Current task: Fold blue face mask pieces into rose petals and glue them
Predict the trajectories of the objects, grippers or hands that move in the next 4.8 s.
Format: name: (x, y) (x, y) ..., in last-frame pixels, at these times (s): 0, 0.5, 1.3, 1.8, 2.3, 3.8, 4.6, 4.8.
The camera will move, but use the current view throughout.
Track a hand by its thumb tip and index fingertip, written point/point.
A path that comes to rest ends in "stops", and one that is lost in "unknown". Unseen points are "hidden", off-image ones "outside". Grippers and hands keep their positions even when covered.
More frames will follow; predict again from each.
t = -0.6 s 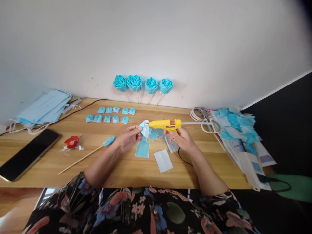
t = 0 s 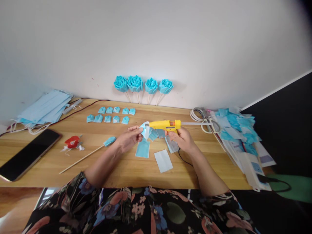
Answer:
folded blue mask petal piece: (145, 129) (143, 128) (141, 124) (142, 124) (141, 123) (144, 126) (144, 129) (144, 129)
left hand: (144, 129)/(140, 134) (143, 127)/(139, 132) (141, 124)/(136, 128) (141, 125)/(136, 129) (140, 124)/(135, 129) (143, 126)/(137, 130) (144, 128)/(139, 132) (144, 128)/(139, 132)
right hand: (168, 132)/(167, 135) (174, 129)/(168, 132) (169, 132)/(167, 136) (167, 134)/(166, 137) (166, 136)/(163, 135) (167, 130)/(165, 133) stops

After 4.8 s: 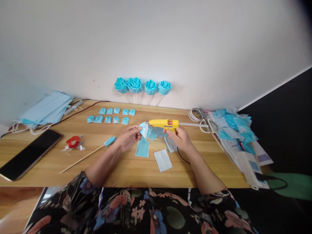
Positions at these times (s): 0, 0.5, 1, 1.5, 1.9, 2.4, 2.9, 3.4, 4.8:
yellow hot glue gun: (165, 124) (175, 116) (201, 137) (192, 131) stops
left hand: (144, 127)/(139, 132) (143, 127)/(137, 131) (145, 129)/(138, 133) (144, 129)/(138, 132) (147, 131)/(140, 134) (147, 130)/(143, 134) (149, 133)/(145, 136) stops
right hand: (166, 130)/(164, 132) (178, 117)/(170, 120) (198, 141)/(199, 141) (198, 135)/(199, 131) (166, 128)/(161, 123) (148, 129)/(145, 120) (147, 133)/(147, 121) (149, 132)/(148, 122) (149, 132)/(148, 122)

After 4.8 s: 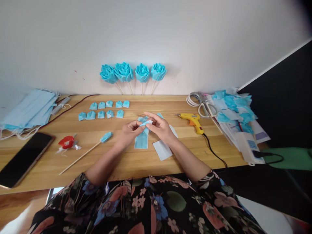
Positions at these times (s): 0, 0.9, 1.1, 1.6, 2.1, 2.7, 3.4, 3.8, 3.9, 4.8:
left hand: (147, 126)/(142, 130) (143, 122)/(140, 128) (142, 122)/(139, 128) (140, 121)/(137, 126) (145, 124)/(140, 129) (146, 126)/(142, 130) (142, 121)/(140, 124) (150, 128)/(145, 131) (150, 129)/(144, 133) (149, 128)/(146, 130)
right hand: (146, 124)/(143, 113) (143, 129)/(141, 114) (143, 129)/(140, 115) (150, 119)/(147, 111) (145, 127)/(142, 115) (146, 126)/(143, 115) (147, 124)/(144, 113) (149, 121)/(146, 112) (149, 122)/(145, 112) (151, 120)/(148, 109)

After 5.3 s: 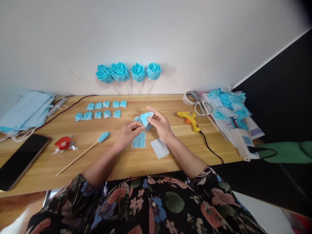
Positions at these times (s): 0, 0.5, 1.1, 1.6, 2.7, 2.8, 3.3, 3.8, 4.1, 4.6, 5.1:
folded blue mask petal piece: (146, 118) (151, 114) (144, 122) (141, 123) (141, 122) (142, 122) (141, 121) (140, 120) (140, 121) (141, 121) (142, 122)
left hand: (146, 127)/(143, 130) (141, 122)/(141, 123) (137, 119)/(139, 118) (143, 125)/(139, 127) (142, 124)/(139, 126) (143, 124)/(140, 126) (142, 123)/(139, 126) (142, 123)/(139, 125) (139, 121)/(137, 126) (141, 122)/(139, 126) (142, 123)/(139, 127)
right hand: (147, 118)/(146, 107) (152, 114)/(152, 102) (145, 123)/(145, 106) (144, 124)/(143, 107) (145, 122)/(142, 111) (145, 123)/(142, 110) (148, 121)/(145, 112) (145, 121)/(144, 123) (145, 122)/(144, 124) (145, 122)/(144, 123) (147, 121)/(145, 110)

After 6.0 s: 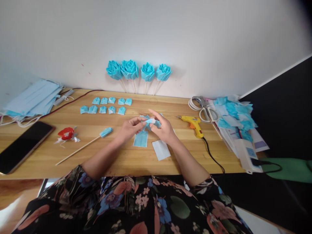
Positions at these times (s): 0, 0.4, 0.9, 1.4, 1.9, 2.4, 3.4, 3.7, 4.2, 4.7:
yellow hot glue gun: (193, 122) (193, 122) (193, 122) (193, 122) (193, 122) (193, 121) (184, 99) (172, 111) (167, 114) (166, 115)
folded blue mask petal piece: (150, 122) (150, 121) (150, 122) (147, 122) (142, 119) stops
left hand: (146, 122)/(145, 122) (149, 124)/(146, 123) (146, 122)/(145, 120) (146, 124)/(143, 126) (141, 118)/(137, 123) (141, 120)/(139, 123) (141, 116)/(137, 122) (141, 116)/(138, 122) stops
right hand: (151, 124)/(147, 110) (151, 123)/(149, 108) (149, 124)/(147, 109) (148, 124)/(146, 109) (179, 111)/(177, 100) (194, 126)/(196, 125) (179, 113)/(178, 110) (175, 119)/(168, 123) (170, 120)/(165, 126) (169, 120)/(166, 127)

